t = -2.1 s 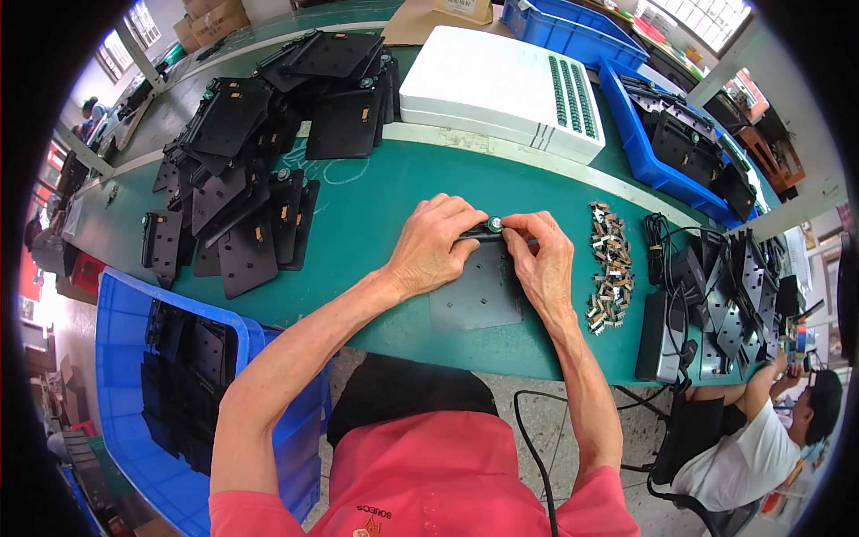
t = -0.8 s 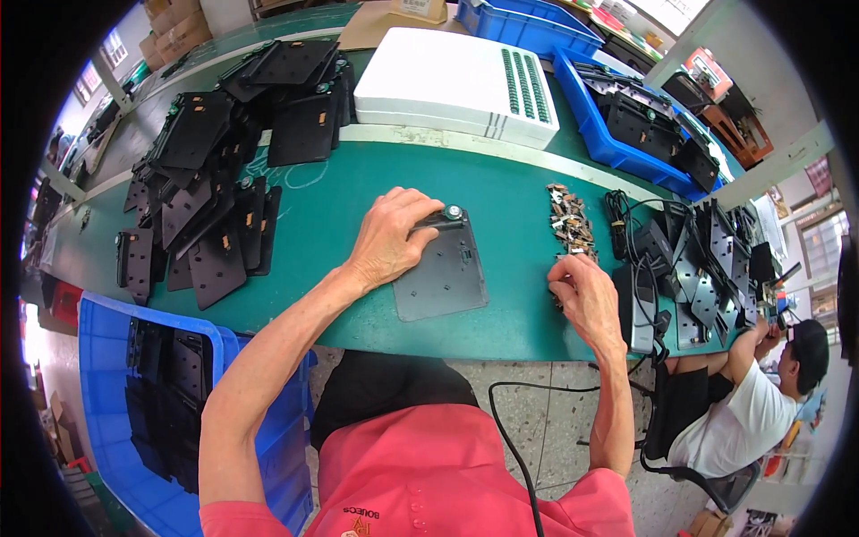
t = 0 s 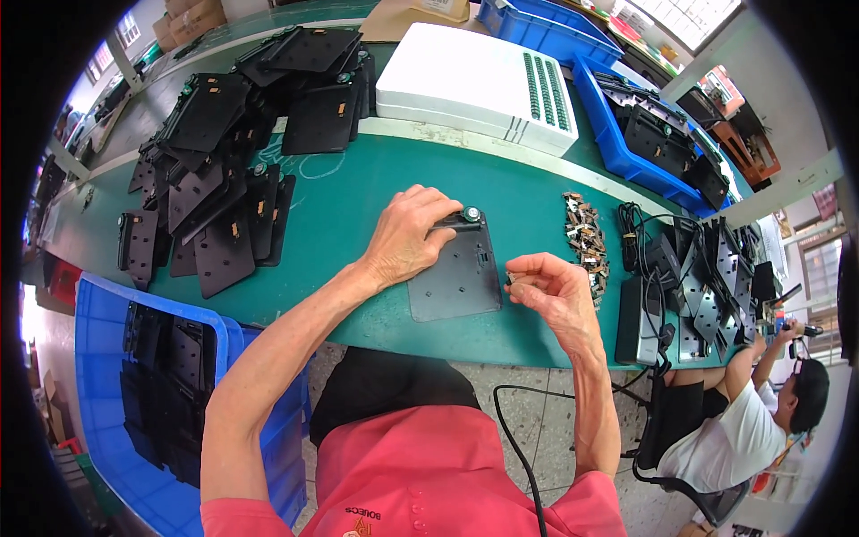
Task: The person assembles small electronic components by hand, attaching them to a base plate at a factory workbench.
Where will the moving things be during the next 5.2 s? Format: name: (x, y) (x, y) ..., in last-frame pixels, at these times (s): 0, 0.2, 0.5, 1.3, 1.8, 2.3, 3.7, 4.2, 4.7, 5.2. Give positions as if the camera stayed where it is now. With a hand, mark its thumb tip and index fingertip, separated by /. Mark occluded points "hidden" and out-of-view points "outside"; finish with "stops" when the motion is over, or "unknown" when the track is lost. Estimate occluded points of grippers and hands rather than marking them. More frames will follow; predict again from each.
black base plate: (452, 268) (455, 269) (455, 271) (456, 270) (457, 270) (455, 272) (749, 278) (736, 274) (733, 272) hidden
small copper and silver clip: (511, 279) (497, 274) (495, 275) (486, 256) (487, 253) (486, 257) (763, 284) (748, 279) (744, 274) hidden
left hand: (447, 234)/(456, 211) (450, 234)/(457, 210) (450, 234)/(458, 212) (451, 234)/(459, 211) (451, 233)/(458, 206) (449, 232)/(457, 201) (395, 187)/(400, 165) (396, 196)/(398, 175) (404, 202)/(409, 181) (426, 206)/(428, 168)
right hand: (514, 290)/(508, 269) (501, 288)/(494, 267) (503, 282)/(493, 262) (495, 267)/(487, 250) (490, 264)/(486, 246) (490, 269)/(489, 256) (759, 315)/(760, 307) (747, 300)/(749, 294) (749, 300)/(752, 293) (571, 286)/(565, 265)

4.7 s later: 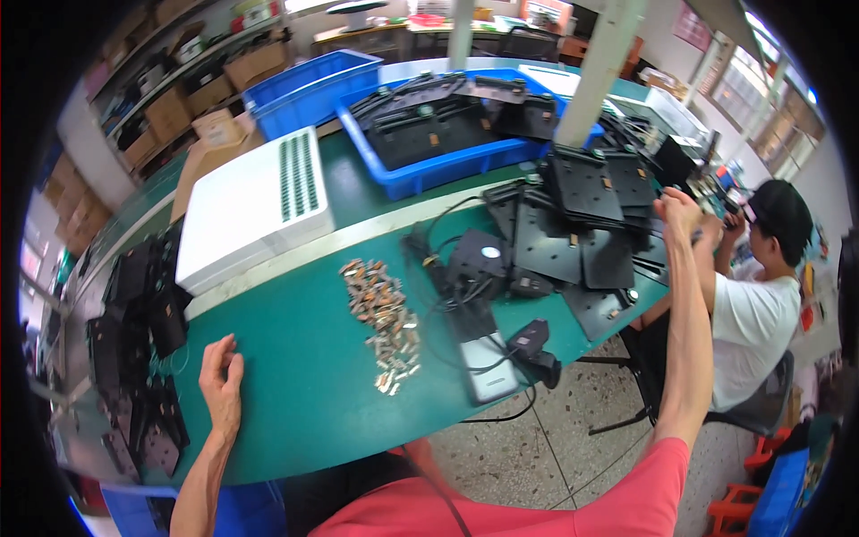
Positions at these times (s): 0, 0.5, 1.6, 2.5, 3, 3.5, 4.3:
black base plate: hidden hidden outside (226, 435) (267, 386) (263, 383) (289, 370)
left hand: (238, 357)/(234, 338) (237, 363)/(219, 336) outside/(216, 534) (201, 413)/(210, 405) (251, 346)/(241, 319) (244, 361)/(239, 340) (276, 366)/(277, 337)
right hand: (665, 196)/(665, 186) (341, 380)/(318, 369) (302, 371)/(299, 370) (284, 399)/(263, 359) (294, 383)/(296, 363) (295, 384)/(294, 358) (294, 439)/(280, 429)

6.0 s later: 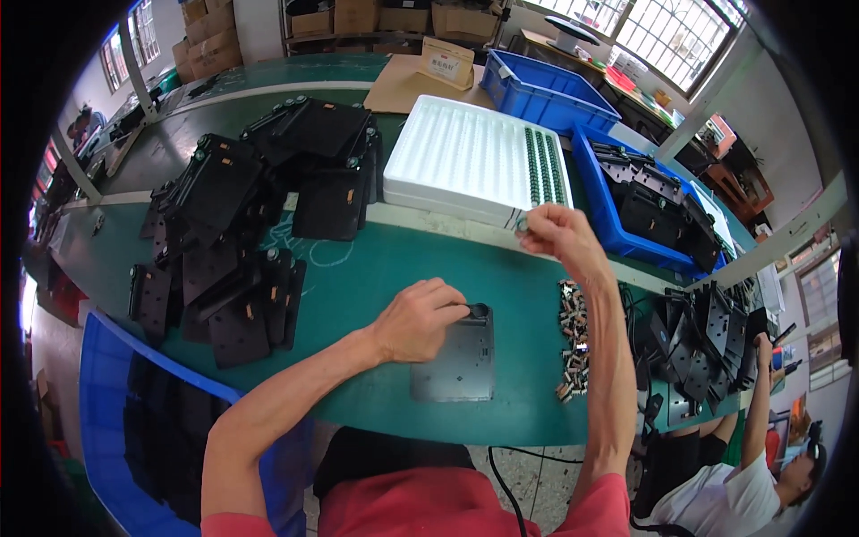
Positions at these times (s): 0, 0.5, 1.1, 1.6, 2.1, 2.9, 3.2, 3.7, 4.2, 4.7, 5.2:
round green bubble level: (522, 231) (492, 315) (487, 313) (477, 314) stops
small copper and silver clip: hidden hidden hidden hidden hidden hidden hidden (545, 350) (491, 354) (490, 352) (481, 353)
right hand: (529, 217)/(523, 223) (497, 319)/(489, 304) (484, 326)/(487, 308) (473, 329)/(486, 313) (483, 326)/(483, 311) (570, 352)/(569, 343) (556, 341)/(555, 340) (551, 356)/(548, 348) (498, 362)/(495, 351) (500, 359)/(496, 348) (494, 348)/(485, 348)

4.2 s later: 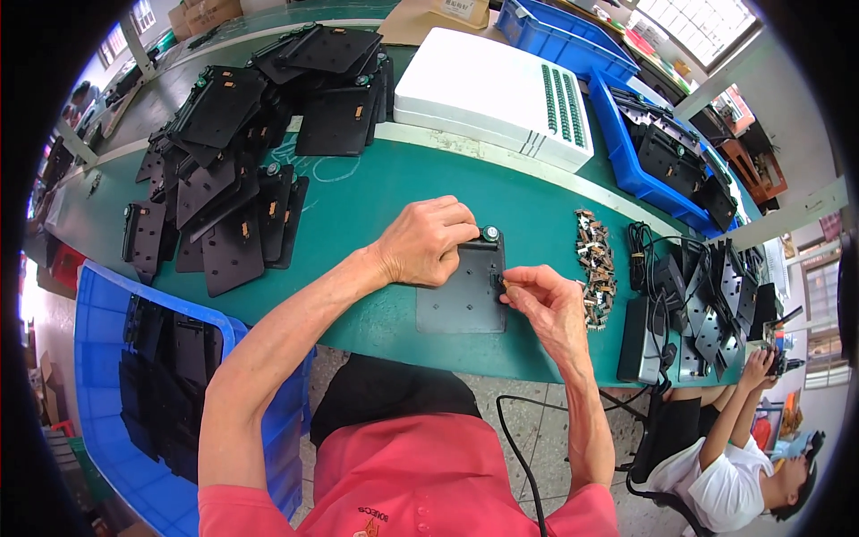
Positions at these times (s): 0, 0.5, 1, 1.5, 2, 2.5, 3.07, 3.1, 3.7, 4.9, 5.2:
black base plate: (460, 285) (461, 286) (463, 286) (459, 289) (459, 290) (459, 289) (460, 290) (460, 290) (462, 287) (498, 284) (577, 287)
round green bubble level: (491, 234) (492, 233) (490, 232) (493, 235) (493, 235) (493, 234) (493, 233) (493, 234) (493, 231) (517, 228) (606, 224)
small copper and silver clip: (503, 281) (502, 277) (493, 278) (495, 283) (495, 281) (497, 280) (497, 282) (497, 282) (498, 279) (531, 270) (615, 275)
left hand: (445, 244)/(471, 235) (447, 245)/(472, 237) (449, 245)/(469, 236) (447, 246)/(472, 237) (446, 245)/(473, 237) (447, 244)/(472, 236) (448, 243)/(472, 237) (448, 243)/(472, 237) (448, 241)/(470, 233) (460, 218)/(477, 192) (441, 217)/(456, 193)
right hand: (511, 288)/(507, 277) (513, 286)/(509, 273) (507, 274)/(498, 272) (508, 278)/(500, 279) (504, 279)/(496, 275) (502, 294)/(497, 273) (502, 290)/(497, 274) (502, 291)/(498, 274) (505, 289)/(501, 271) (548, 300)/(547, 273) (631, 314)/(625, 288)

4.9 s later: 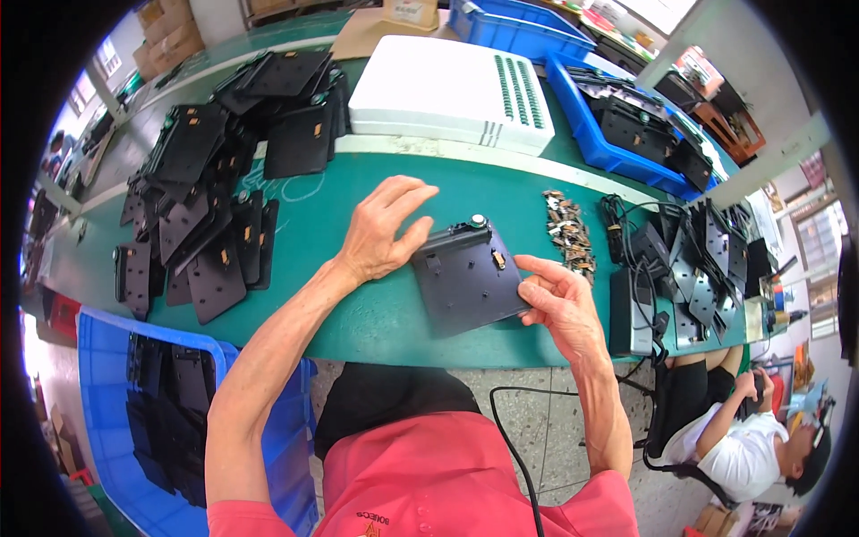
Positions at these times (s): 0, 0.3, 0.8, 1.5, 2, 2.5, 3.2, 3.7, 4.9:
black base plate: (468, 278) (544, 268) (721, 251) (708, 235) (711, 233) hidden hidden hidden hidden
black base plate: hidden hidden hidden hidden hidden hidden (195, 375) (158, 426) (431, 256)
round green bubble level: (478, 220) (563, 201) hidden hidden hidden hidden hidden hidden hidden
small copper and silver clip: (498, 259) (581, 250) (738, 259) (722, 235) (723, 236) hidden hidden hidden hidden
left hand: (421, 220)/(432, 192) (403, 222)/(413, 197) (404, 227)/(414, 204) (403, 231)/(409, 209) (406, 230)/(413, 210) (303, 203)/(298, 159) (219, 400)/(187, 385) (160, 435)/(159, 430) (426, 309)/(439, 271)
right hand: (519, 285)/(516, 259) (604, 286)/(595, 261) (739, 281)/(739, 270) (723, 257)/(724, 250) (728, 262)/(730, 253) (481, 277)/(466, 252) (434, 261)/(426, 254) (422, 271)/(415, 267) (494, 197)/(496, 178)

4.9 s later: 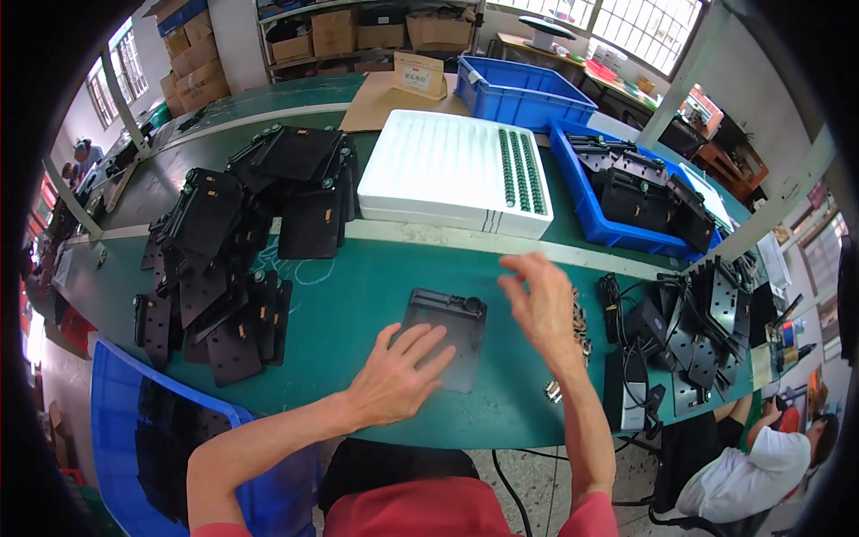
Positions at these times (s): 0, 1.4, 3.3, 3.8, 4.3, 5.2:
round green bubble level: hidden (523, 186) (473, 294) stops
right hand: (504, 283)/(506, 264) (526, 188)/(527, 182) (471, 308)/(476, 293) stops

